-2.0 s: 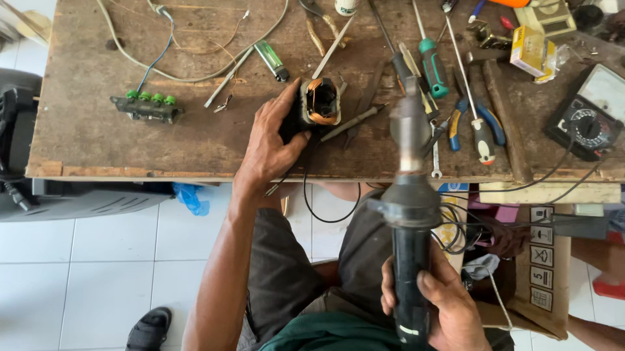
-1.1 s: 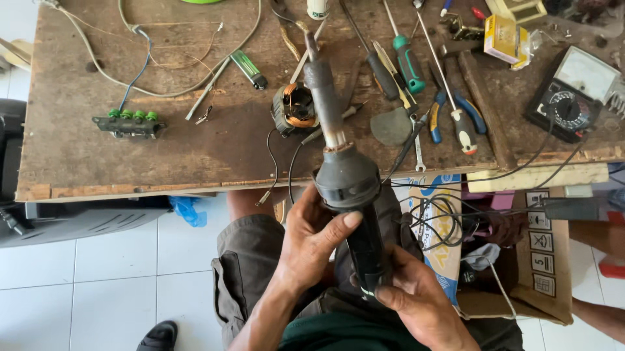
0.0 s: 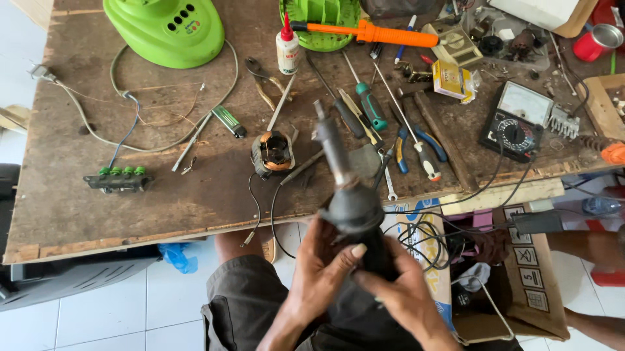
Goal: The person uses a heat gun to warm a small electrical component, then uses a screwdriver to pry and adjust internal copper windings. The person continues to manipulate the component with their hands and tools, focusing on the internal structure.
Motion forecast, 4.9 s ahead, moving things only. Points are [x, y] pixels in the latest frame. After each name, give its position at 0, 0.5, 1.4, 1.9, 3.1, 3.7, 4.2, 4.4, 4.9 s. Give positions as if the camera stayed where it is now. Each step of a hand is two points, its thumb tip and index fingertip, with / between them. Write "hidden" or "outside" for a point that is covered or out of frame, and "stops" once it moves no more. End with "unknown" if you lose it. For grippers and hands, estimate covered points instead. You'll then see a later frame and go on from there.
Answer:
black heat gun: [354, 210] [446, 121] [440, 116] stops
thin metal screwdriver shaft: [374, 73] [374, 73] hidden hidden [298, 176] [302, 173] [301, 171] [303, 170] [307, 170]
left hand: [362, 249]/[349, 216] [287, 185]/[250, 135] [282, 181]/[251, 139] [283, 174]/[255, 136] [295, 180]/[262, 132] [297, 177]/[266, 145] stops
right hand: [357, 274]/[361, 242] [442, 170]/[468, 154] [376, 74]/[380, 72] [378, 70]/[386, 69] [304, 184]/[300, 175] [306, 181]/[303, 174] [305, 178]/[301, 174] [306, 176]/[303, 173] [308, 178]/[306, 173]

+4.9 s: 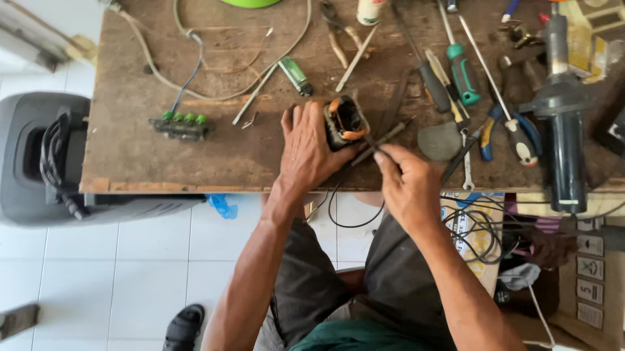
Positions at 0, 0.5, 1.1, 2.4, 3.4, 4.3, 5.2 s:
thin metal screwdriver shaft: [374, 145] [371, 140] [368, 139] [370, 147] [368, 147] [376, 156] [365, 158]
left hand: [361, 152]/[331, 111] [364, 153]/[335, 103] [364, 153]/[334, 106] [361, 151]/[332, 106] [360, 151]/[332, 106] [360, 159]/[337, 106] [355, 160]/[340, 102]
right hand: [378, 155]/[375, 149] [378, 152]/[368, 134] [379, 155]/[366, 136] [374, 153]/[370, 141] [371, 154]/[368, 142] [375, 160]/[369, 140] [372, 166]/[362, 155]

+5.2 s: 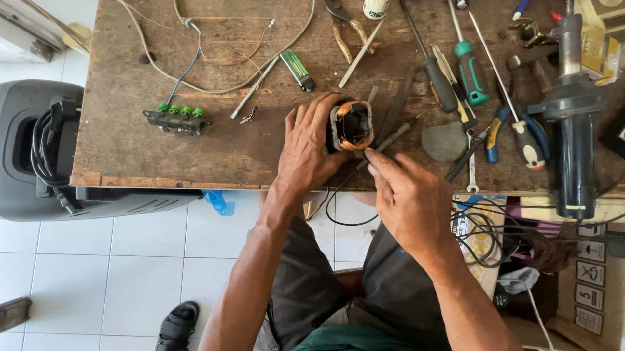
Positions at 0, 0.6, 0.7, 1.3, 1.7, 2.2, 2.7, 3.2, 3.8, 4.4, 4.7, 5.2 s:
motor stator with copper windings: [351, 126] [351, 125] [351, 126] [350, 122] [350, 123] [348, 120] [347, 116] [348, 115] [334, 116] stops
thin metal screwdriver shaft: [367, 157] [368, 154] [369, 154] [366, 148] [377, 141] [362, 131] [360, 119] [411, 77] [419, 118] stops
left hand: [357, 159]/[343, 98] [362, 158]/[342, 96] [362, 158]/[342, 96] [360, 155]/[339, 98] [360, 155]/[339, 97] [358, 155]/[339, 96] [359, 150]/[337, 93] [367, 145]/[334, 94] [363, 145]/[327, 97] [356, 140]/[324, 102] [361, 142]/[326, 100] [359, 135]/[324, 95]
right hand: [374, 165]/[365, 153] [374, 163]/[365, 151] [374, 165]/[366, 151] [377, 164]/[368, 144] [381, 152]/[375, 139] [358, 144]/[357, 124] [353, 132]/[349, 118] [401, 88]/[414, 57] [348, 116]/[341, 86] [335, 113]/[334, 85] [342, 112]/[338, 84] [339, 110]/[340, 86]

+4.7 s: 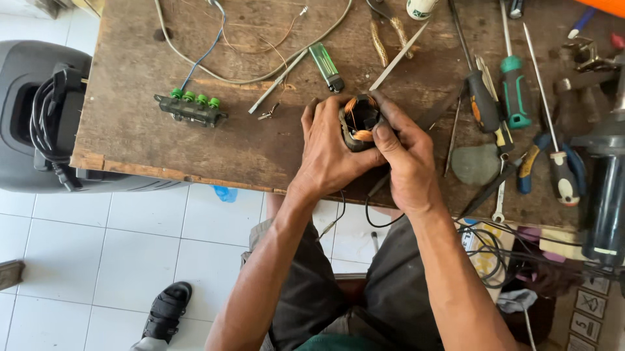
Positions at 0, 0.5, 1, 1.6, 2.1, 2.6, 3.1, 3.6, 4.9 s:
motor stator with copper windings: [360, 121] [360, 120] [368, 128] [367, 124] [373, 124] [372, 124] [374, 125] stops
left hand: [388, 156]/[355, 105] [387, 148]/[354, 100] [395, 168]/[363, 103] [388, 155]/[357, 93] [378, 154]/[353, 97] [379, 142]/[354, 93] [402, 171]/[376, 78] [400, 149]/[379, 93] [398, 177]/[371, 83]
right hand: [376, 126]/[373, 92] [371, 121]/[374, 93] [409, 141]/[432, 105] [405, 140]/[414, 120] [408, 141]/[417, 122] [407, 143]/[434, 108] [365, 153]/[383, 88] [381, 144]/[382, 95] [372, 147]/[398, 88]

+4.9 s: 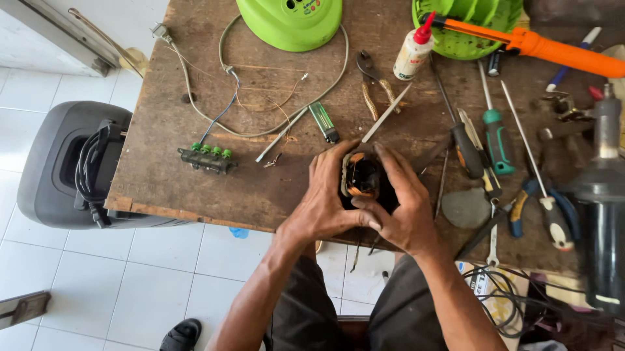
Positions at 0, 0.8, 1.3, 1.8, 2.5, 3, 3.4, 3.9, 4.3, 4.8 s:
motor stator with copper windings: [362, 175] [356, 183] [358, 181] [345, 180] [338, 171] [337, 174] [342, 179] [352, 177] stops
left hand: [383, 224]/[357, 140] [364, 211]/[346, 155] [373, 218]/[343, 156] [355, 201]/[337, 153] [349, 194]/[321, 148] [353, 203]/[324, 145] [352, 210]/[330, 157] [358, 205]/[341, 154] stops
right hand: [359, 197]/[378, 146] [392, 187]/[401, 167] [405, 185]/[417, 172] [405, 185]/[414, 175] [408, 186]/[418, 176] [367, 201]/[390, 173] [356, 195]/[360, 166] [365, 193]/[376, 161] [368, 199]/[358, 188] [366, 196]/[362, 191]

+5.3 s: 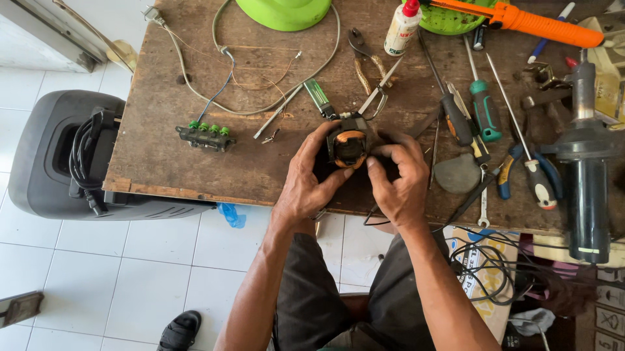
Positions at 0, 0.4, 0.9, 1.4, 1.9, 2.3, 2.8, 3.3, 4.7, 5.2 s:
left hand: [353, 169]/[336, 119] [352, 168]/[335, 118] [343, 168]/[334, 115] [342, 167]/[333, 113] [344, 165]/[334, 115] [346, 165]/[334, 116] [356, 169]/[334, 111] [364, 178]/[337, 118] [365, 172]/[336, 120] [363, 167]/[334, 120]
right hand: [370, 157]/[373, 154] [370, 153]/[373, 152] [368, 152]/[373, 151] [362, 158]/[375, 137] [360, 159]/[369, 128] [359, 161]/[369, 129] [363, 157]/[373, 124] [365, 155]/[374, 127] [338, 144]/[341, 116] [343, 137]/[348, 119]

